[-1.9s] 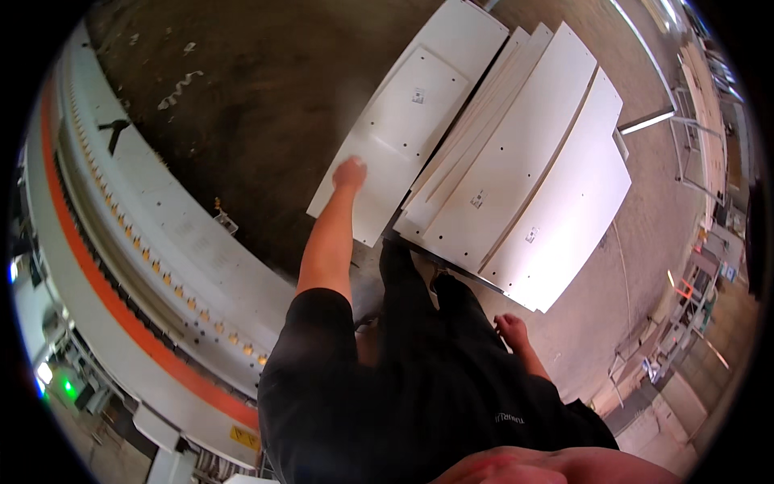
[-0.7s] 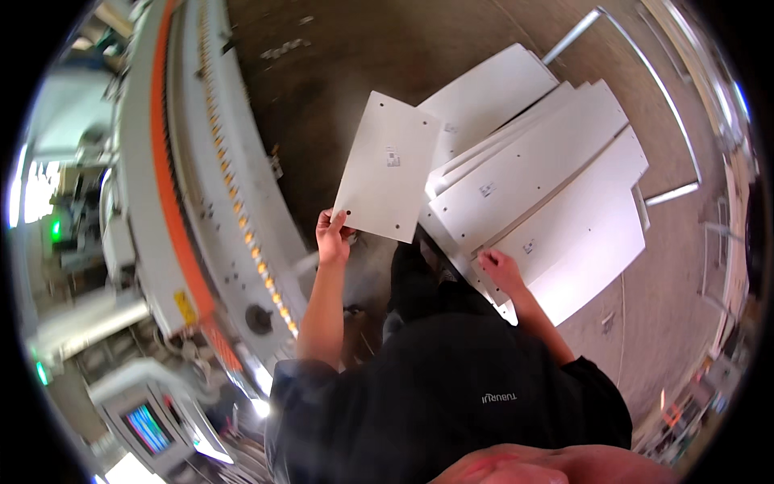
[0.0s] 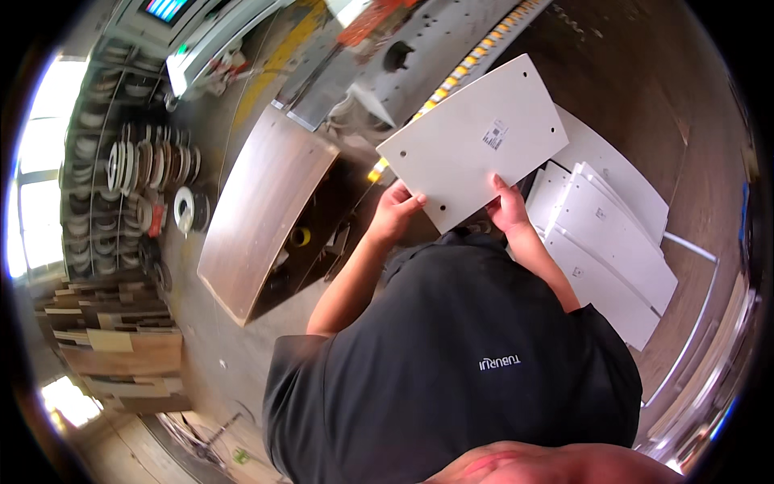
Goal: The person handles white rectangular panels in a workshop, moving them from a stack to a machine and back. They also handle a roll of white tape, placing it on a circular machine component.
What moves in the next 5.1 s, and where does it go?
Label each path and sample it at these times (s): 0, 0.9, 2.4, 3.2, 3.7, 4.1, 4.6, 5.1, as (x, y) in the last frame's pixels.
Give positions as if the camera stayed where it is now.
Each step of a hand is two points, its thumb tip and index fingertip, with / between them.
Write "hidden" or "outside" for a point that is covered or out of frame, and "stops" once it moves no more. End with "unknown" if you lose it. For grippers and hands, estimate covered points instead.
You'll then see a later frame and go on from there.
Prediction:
small white panel: (474, 140) (272, 195) (393, 48) hidden hidden hidden hidden hidden
left hand: (424, 195)/(429, 179) (290, 239)/(296, 225) (342, 277)/(346, 275) (357, 354)/(357, 351) (312, 370)/(315, 367) (279, 385)/(282, 383) (213, 319)/(217, 321) (173, 253)/(176, 252)
right hand: (496, 176)/(488, 163) (349, 163)/(355, 141) (412, 44)/(418, 53) (267, 241)/(259, 224) (228, 246)/(220, 226) (208, 247)/(215, 240) (211, 240)/(220, 241) (228, 257)/(230, 260)

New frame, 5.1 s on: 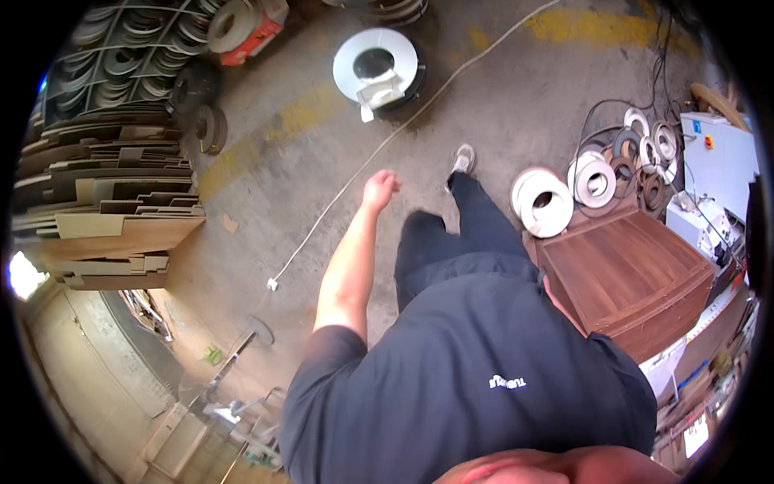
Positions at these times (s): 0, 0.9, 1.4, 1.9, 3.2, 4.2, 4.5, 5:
white edge-banding tape roll: (375, 65) (375, 61) (376, 60) (379, 57) (424, 62) hidden hidden hidden
crumpled white wrapper: (380, 90) (380, 90) (380, 90) (396, 93) (471, 326) hidden hidden hidden
left hand: (390, 180)/(394, 178) (372, 97)/(371, 96) (373, 95)/(374, 93) (375, 91)/(379, 85) (410, 94)/(404, 79) unknown
right hand: (531, 266)/(524, 266) (494, 300)/(490, 304) (490, 295)/(487, 300) (496, 211)/(494, 217) (467, 349)/(470, 353) (669, 52)/(651, 37) (697, 51)/(688, 40) unknown

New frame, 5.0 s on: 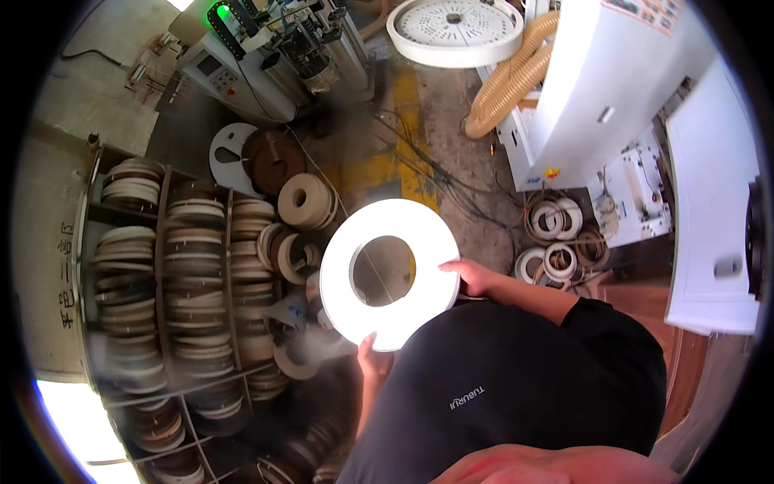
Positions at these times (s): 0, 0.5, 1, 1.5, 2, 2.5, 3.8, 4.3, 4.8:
white edge-banding tape roll: (389, 273) (377, 141) (444, 40) (473, 48) (467, 43) (468, 41) (459, 41) (461, 46) (462, 50)
red-handled scissors: hidden hidden hidden (483, 11) (483, 11) (483, 11) outside (480, 10) (449, 11)
left hand: (371, 336)/(379, 321) (330, 161)/(346, 159) (335, 134)/(335, 135) (336, 97)/(338, 98) (381, 24)/(384, 26) (410, 21)/(412, 24) outside/(466, 1) (477, 13)/(480, 15) (448, 13)/(456, 14)
right hand: (442, 265)/(431, 267) (402, 126)/(399, 128) (443, 38)/(447, 42) (455, 46)/(459, 54) (423, 34)/(442, 28) (428, 22)/(444, 22) (446, 13)/(452, 17) (425, 11)/(431, 16) (423, 9)/(430, 15)

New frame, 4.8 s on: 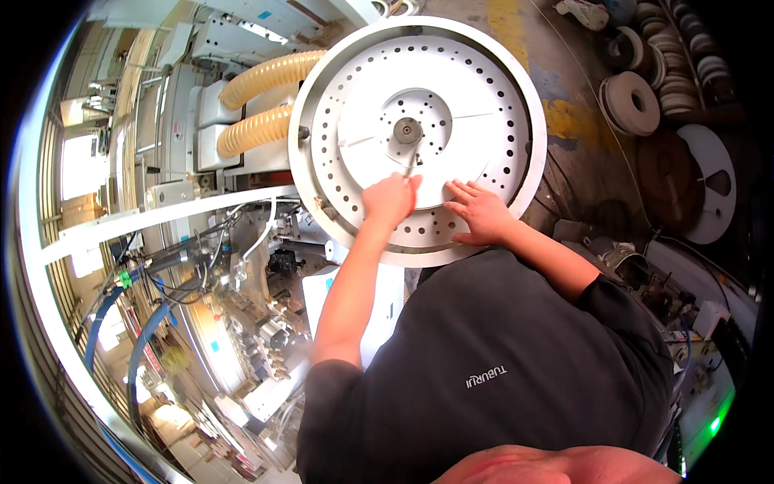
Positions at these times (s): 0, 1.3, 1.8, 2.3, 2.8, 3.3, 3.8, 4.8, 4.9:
white edge-banding tape roll: (421, 131) (412, 129) (413, 131) (413, 131) (413, 131) (413, 131) (408, 134) (391, 141) (382, 144)
red-handled scissors: (411, 169) (436, 207) (394, 267) (399, 309) (360, 292) (352, 288) stops
scrap of white binding tape: (474, 116) (467, 121) (389, 70) (363, 98) (342, 191) (313, 281) hidden hidden hidden
left hand: (415, 177)/(399, 191) (449, 201)/(437, 222) (405, 262)/(412, 275) (403, 305)/(407, 311) (365, 296)/(360, 294) (331, 298)/(324, 288) (216, 385)/(205, 395) (310, 225)/(309, 228) (310, 231)/(308, 232)
right hand: (459, 235)/(452, 203) (484, 126)/(482, 117) (399, 85)/(400, 82) (370, 109)/(375, 111) (342, 199)/(347, 201) (315, 285)/(319, 284) (347, 151)/(341, 127) (338, 203)/(334, 196) (323, 205)/(318, 198)

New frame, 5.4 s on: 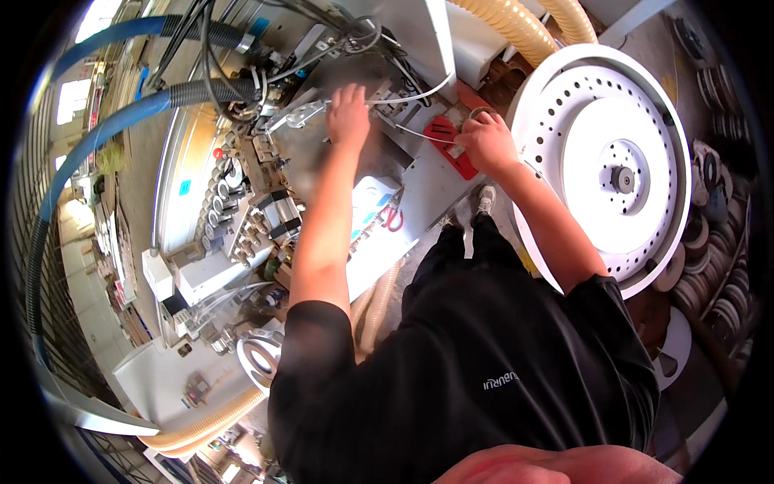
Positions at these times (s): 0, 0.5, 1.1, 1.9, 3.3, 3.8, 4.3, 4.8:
white edge-banding tape roll: (614, 175) (613, 179) (607, 166) (571, 116) hidden hidden hidden hidden
short white edge-banding strip: (409, 99) (446, 211) hidden hidden hidden hidden hidden hidden
left hand: (368, 102)/(364, 95) (367, 254)/(364, 252) (282, 193)/(257, 188) (290, 192)/(264, 184) stops
right hand: (471, 146)/(464, 143) (434, 122)/(425, 121) (376, 97)/(368, 98) (350, 86)/(347, 84) (369, 74)/(370, 65) (383, 67)/(392, 57) (386, 62)/(399, 52) (381, 62)/(394, 50)

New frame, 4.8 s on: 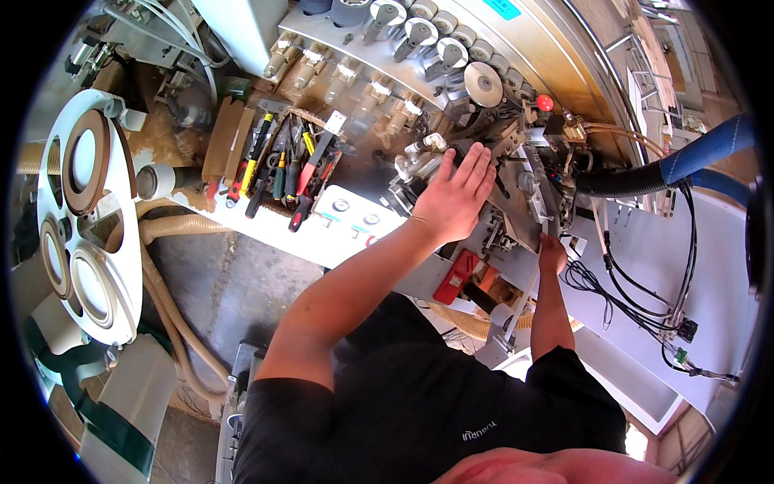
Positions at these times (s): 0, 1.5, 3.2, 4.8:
left hand: (477, 207)/(491, 168) (440, 450)/(445, 446) (524, 373)/(522, 373) (593, 321)/(591, 322)
right hand: (543, 233)/(547, 237) (385, 423)/(380, 417) (487, 427)/(486, 426) (600, 344)/(599, 344)

